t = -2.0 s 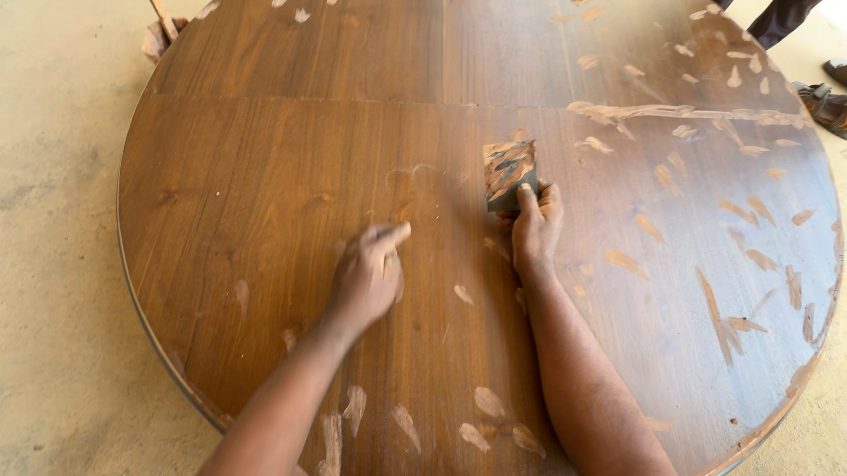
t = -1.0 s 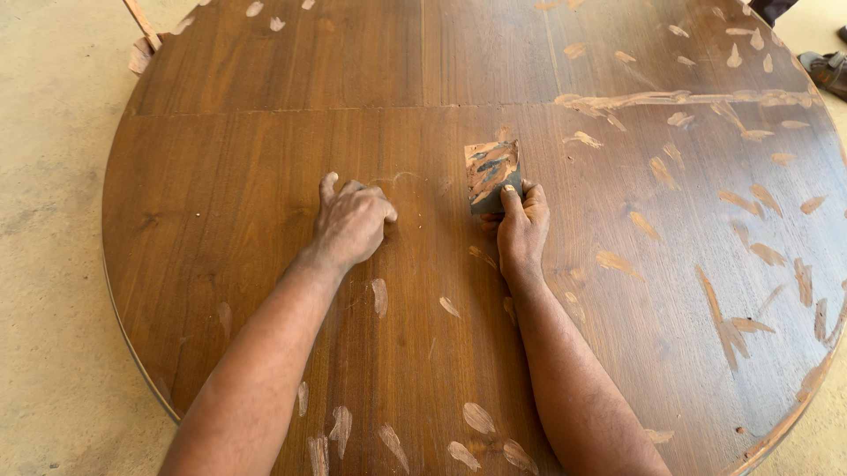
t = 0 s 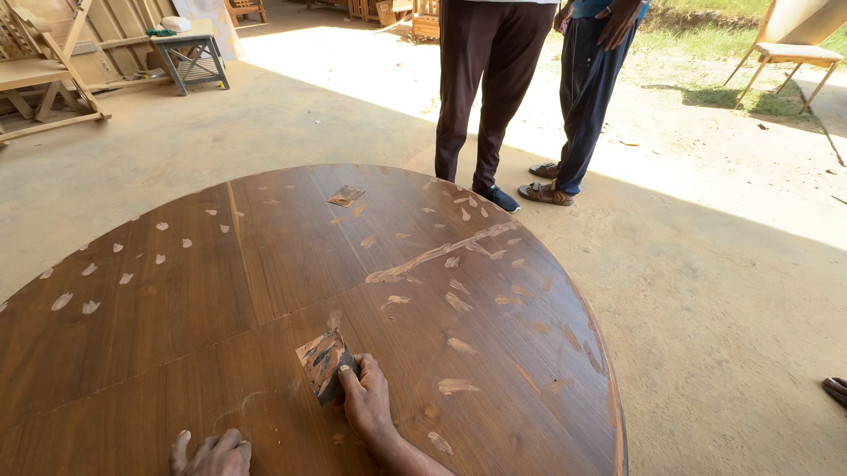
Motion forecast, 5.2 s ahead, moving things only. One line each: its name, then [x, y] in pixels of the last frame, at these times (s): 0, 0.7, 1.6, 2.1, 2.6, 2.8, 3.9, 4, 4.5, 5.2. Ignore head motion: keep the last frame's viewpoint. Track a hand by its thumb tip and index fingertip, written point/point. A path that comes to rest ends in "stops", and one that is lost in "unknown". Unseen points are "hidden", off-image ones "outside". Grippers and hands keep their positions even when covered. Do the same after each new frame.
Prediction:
putty-smeared metal scraper: [326, 365] [339, 350] [343, 345] [349, 337] [352, 330] [349, 340] [335, 354] [337, 352] [342, 348] [326, 366]
left hand: [234, 462]/[241, 450] [213, 437]/[236, 423] [265, 467]/[287, 472] outside outside outside outside outside outside outside
right hand: [346, 366]/[343, 368] [354, 352]/[351, 353] [358, 349]/[356, 350] [365, 343]/[365, 342] [362, 340]/[366, 334] [359, 344]/[363, 339] [351, 357]/[349, 358] [352, 355]/[350, 356] [357, 350]/[354, 351] [343, 367]/[342, 368]

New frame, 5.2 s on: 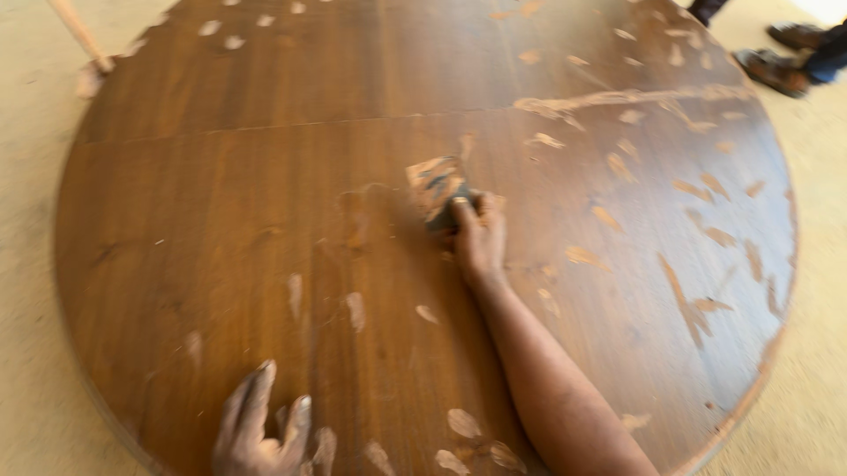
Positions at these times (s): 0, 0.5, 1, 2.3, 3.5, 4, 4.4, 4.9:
putty-smeared metal scraper: [441, 192] [416, 202] [423, 225] hidden [366, 261] [366, 254] stops
left hand: [299, 402]/[264, 370] [317, 365]/[292, 335] [394, 285]/[374, 240] [471, 210]/[479, 195] [516, 196]/[524, 202] [511, 200]/[517, 204] [517, 193]/[531, 192] [517, 197]/[527, 200]
right hand: [459, 200]/[456, 200] [437, 211]/[435, 213] [444, 217]/[433, 216] [400, 248]/[398, 239] [388, 263]/[386, 257] [391, 257]/[389, 251] stops

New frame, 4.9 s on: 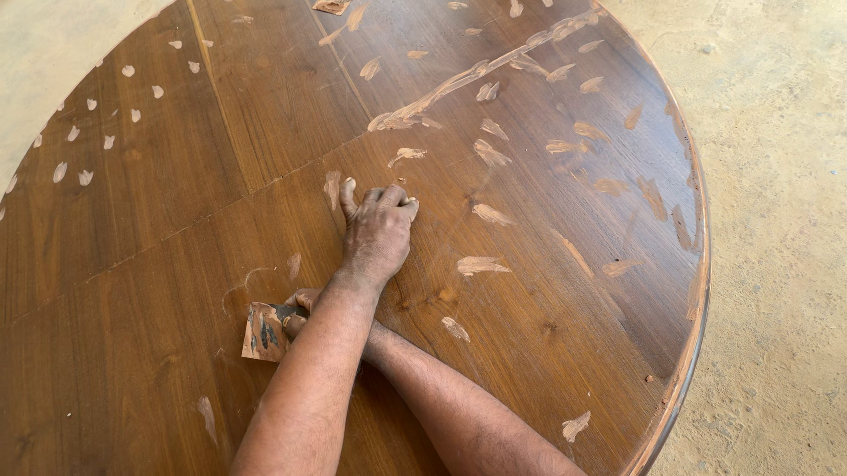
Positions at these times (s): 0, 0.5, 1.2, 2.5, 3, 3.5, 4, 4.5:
putty-smeared metal scraper: [271, 332] [271, 332] [272, 334] [285, 332] [532, 211] [603, 205] [561, 239] [469, 242]
left hand: [402, 214]/[415, 212] [400, 218]/[411, 217] [382, 229]/[396, 210] unknown
right hand: [292, 326]/[295, 319] [290, 324]/[295, 319] [296, 318]/[300, 313] [304, 319]/[303, 317] [565, 215]/[556, 200] [632, 209]/[623, 194] [589, 242]/[579, 230] [491, 239]/[484, 232]

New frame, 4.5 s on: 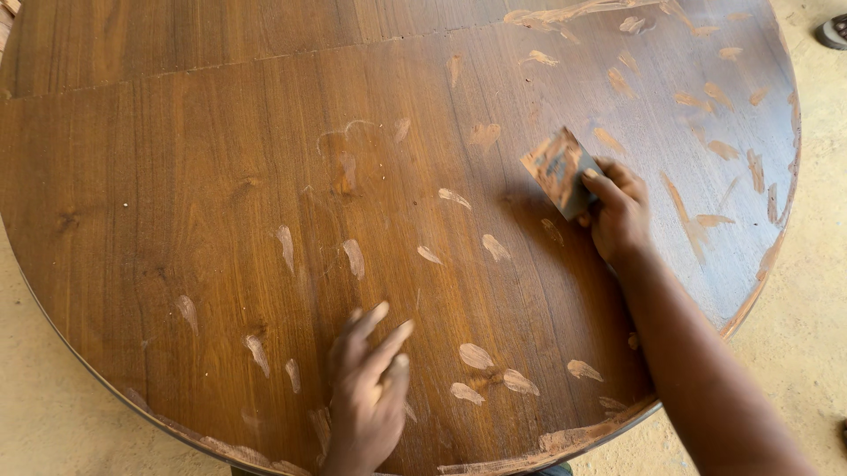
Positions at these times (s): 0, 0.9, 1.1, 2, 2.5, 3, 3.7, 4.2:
putty-smeared metal scraper: [564, 172] [537, 160] [539, 160] [540, 160] [539, 158] [539, 158] [567, 129] [572, 113]
left hand: [399, 359]/[403, 333] [428, 317]/[446, 293] [424, 320]/[440, 302] [427, 313]/[441, 292] [384, 347]/[390, 319] [390, 351]/[370, 320] [421, 323]/[394, 286] [430, 309]/[397, 270]
right hand: [591, 174]/[581, 167] [565, 162]/[554, 159] [566, 161]/[555, 158] [567, 160]/[555, 156] [566, 159]/[554, 156] [565, 160]/[552, 157] [583, 130]/[580, 134] [588, 119]/[584, 125]

